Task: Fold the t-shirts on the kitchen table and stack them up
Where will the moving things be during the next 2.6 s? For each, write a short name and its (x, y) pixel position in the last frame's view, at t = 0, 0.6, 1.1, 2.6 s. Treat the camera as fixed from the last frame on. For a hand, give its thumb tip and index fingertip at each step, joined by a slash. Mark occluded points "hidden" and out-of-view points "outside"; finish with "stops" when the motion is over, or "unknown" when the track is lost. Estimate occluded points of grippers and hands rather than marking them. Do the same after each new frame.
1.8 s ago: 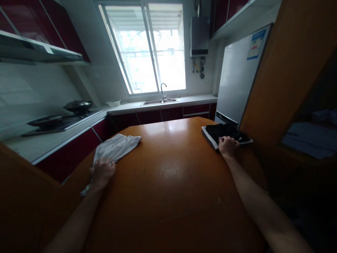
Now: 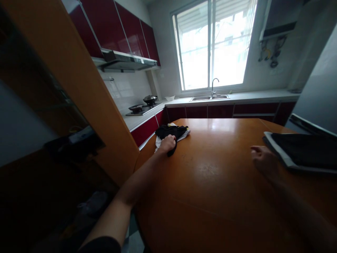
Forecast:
plain black t-shirt: (306, 150) (303, 145) (194, 182) (171, 132)
white t-shirt: (282, 153) (282, 153) (282, 153) (319, 149)
left hand: (175, 141)/(175, 140) (169, 137)/(169, 134) (207, 174)/(213, 165) (178, 143)/(179, 141)
right hand: (253, 152)/(250, 149) (278, 148)/(276, 148) (231, 157)/(228, 161) (286, 152)/(285, 148)

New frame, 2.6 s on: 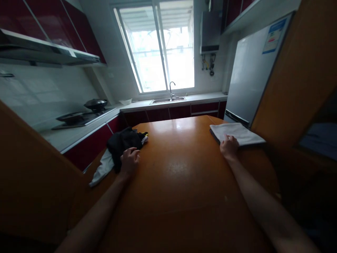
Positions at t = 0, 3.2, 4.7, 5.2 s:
plain black t-shirt: (123, 144) hidden hidden (110, 166)
white t-shirt: (237, 134) hidden (133, 149) (133, 149)
gray t-shirt with lettering: (247, 145) (226, 143) (130, 137) (126, 139)
right hand: (223, 140)/(222, 137) (215, 147)/(217, 150) (214, 146)/(213, 146) (191, 158)/(194, 150)

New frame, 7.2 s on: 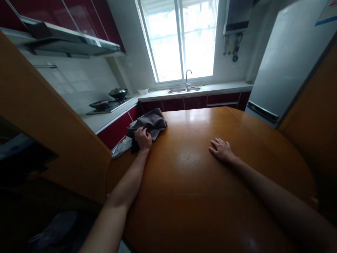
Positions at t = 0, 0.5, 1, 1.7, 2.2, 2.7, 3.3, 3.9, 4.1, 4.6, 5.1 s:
gray t-shirt with lettering: (149, 124) (170, 131) (172, 131) (186, 136) (198, 139) (204, 140) (205, 136) (205, 131) (207, 132) (211, 140) (209, 149)
left hand: (147, 133)/(148, 128) (189, 145)/(194, 141) (177, 141)/(182, 136) (188, 140)/(188, 137) (188, 143)/(190, 141) (196, 153)/(201, 148) (173, 132)/(175, 128) (182, 122)/(179, 118) (181, 126)/(179, 121) (164, 139)/(167, 138) (175, 137)/(175, 136)

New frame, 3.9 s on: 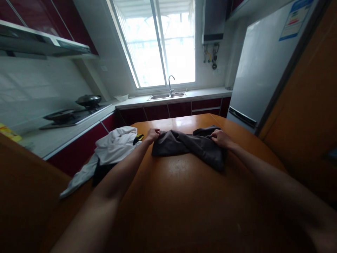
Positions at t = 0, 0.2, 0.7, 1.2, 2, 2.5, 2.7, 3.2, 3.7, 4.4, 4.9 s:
gray t-shirt with lettering: (190, 145) (191, 147) (193, 161) (194, 167) (190, 154) (189, 149) (188, 148) (192, 164) (190, 176) (189, 171) (190, 172)
left hand: (164, 135)/(161, 130) (162, 141)/(160, 134) (137, 165)/(141, 162) (152, 159)/(154, 156) (160, 137)/(158, 133) (161, 145)/(163, 143) (159, 150)/(163, 144) (135, 192)/(137, 195) (149, 208)/(152, 191) (92, 183)/(87, 179) (164, 215)/(171, 193)
right hand: (211, 137)/(210, 138) (214, 134)/(212, 135) (241, 183)/(235, 185) (231, 150)/(226, 151) (211, 132)/(212, 129) (208, 141)/(207, 141) (214, 152)/(213, 151) (250, 183)/(248, 183) (239, 208)/(232, 193) (289, 169)/(289, 169) (220, 213)/(211, 191)

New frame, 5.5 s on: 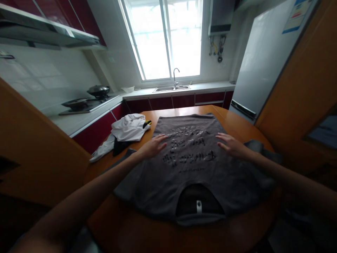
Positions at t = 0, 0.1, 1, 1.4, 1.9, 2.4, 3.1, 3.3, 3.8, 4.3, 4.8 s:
gray t-shirt with lettering: (191, 155) (191, 155) (190, 155) (189, 154) (189, 145) stops
left hand: (167, 144)/(168, 138) (165, 135)/(166, 130) (167, 118)/(164, 117) (173, 120)/(169, 118) (181, 128)/(180, 122) (186, 154)/(189, 145) (191, 183)/(196, 167) (192, 192)/(197, 172) (190, 172)/(192, 159) (181, 163)/(181, 154) (177, 163)/(177, 154)
right hand: (217, 144)/(214, 137) (217, 134)/(215, 130) (207, 115)/(211, 114) (203, 117)/(207, 115) (194, 121)/(196, 117) (198, 146)/(198, 138) (205, 173)/(201, 160) (205, 181)/(201, 166) (197, 156)/(194, 147) (191, 157)/(191, 146) (189, 163)/(189, 153)

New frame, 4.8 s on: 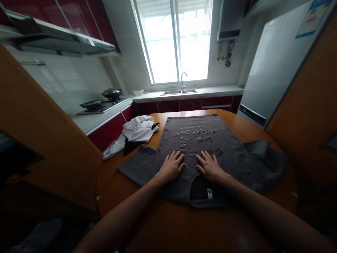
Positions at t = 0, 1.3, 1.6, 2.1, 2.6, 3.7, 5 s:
left hand: (184, 165)/(184, 156) (152, 148)/(151, 144) (174, 154)/(175, 151) (184, 165)/(186, 155) (183, 165)/(186, 155) unknown
right hand: (197, 166)/(197, 156) (197, 166)/(197, 156) (202, 157)/(201, 150) (237, 160)/(240, 151) (279, 152)/(280, 152) (250, 143)/(250, 137) (246, 168)/(242, 157)

